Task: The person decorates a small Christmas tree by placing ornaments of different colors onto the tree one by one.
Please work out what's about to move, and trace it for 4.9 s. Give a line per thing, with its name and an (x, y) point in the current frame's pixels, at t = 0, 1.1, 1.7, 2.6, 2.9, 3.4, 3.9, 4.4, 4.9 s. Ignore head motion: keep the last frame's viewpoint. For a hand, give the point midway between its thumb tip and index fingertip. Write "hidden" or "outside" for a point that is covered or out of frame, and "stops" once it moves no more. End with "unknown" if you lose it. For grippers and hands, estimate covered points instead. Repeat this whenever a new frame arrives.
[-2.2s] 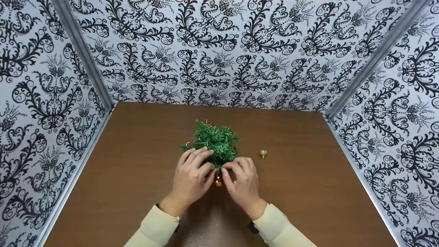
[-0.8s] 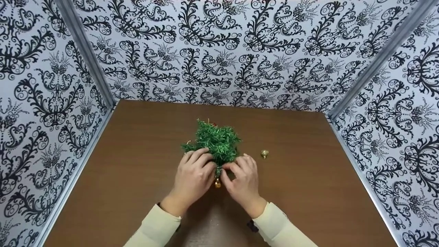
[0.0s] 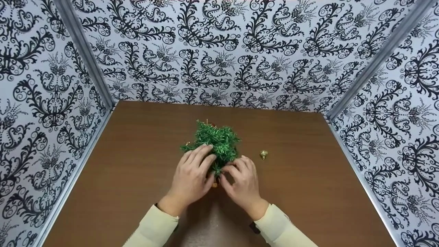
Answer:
left hand: (215, 165) (222, 162) (221, 163) (225, 162) (225, 161) (223, 161) (216, 161) (222, 164) (222, 163)
right hand: (224, 174) (244, 181) (269, 162) (263, 155) stops

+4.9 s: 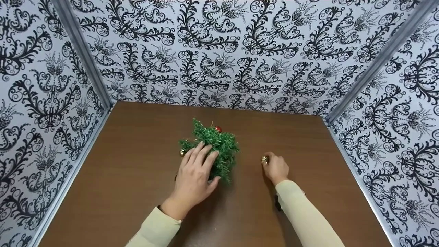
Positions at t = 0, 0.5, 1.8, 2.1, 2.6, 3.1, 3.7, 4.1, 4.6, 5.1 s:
textured pale gold ornament: (264, 159) (264, 159) (255, 159) (249, 164) (239, 174) (232, 180) (227, 180) (225, 180) (221, 180) (220, 182)
left hand: (220, 167) (213, 166) (212, 166) (211, 167) (211, 167) (210, 166) (216, 181) (220, 186) (216, 186) (210, 182)
right hand: (265, 160) (265, 160) (256, 161) (250, 166) (240, 177) (233, 182) (228, 181) (227, 182) (225, 182) (223, 184)

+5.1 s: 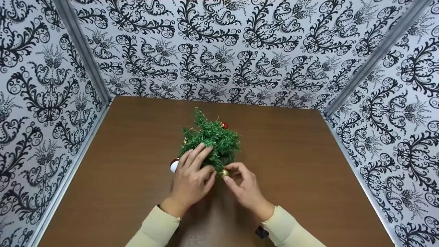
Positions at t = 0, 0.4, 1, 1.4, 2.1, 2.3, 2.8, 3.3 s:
textured pale gold ornament: (224, 173) (222, 174) (219, 176) (217, 177) (219, 175) (219, 175) (218, 176) (217, 178)

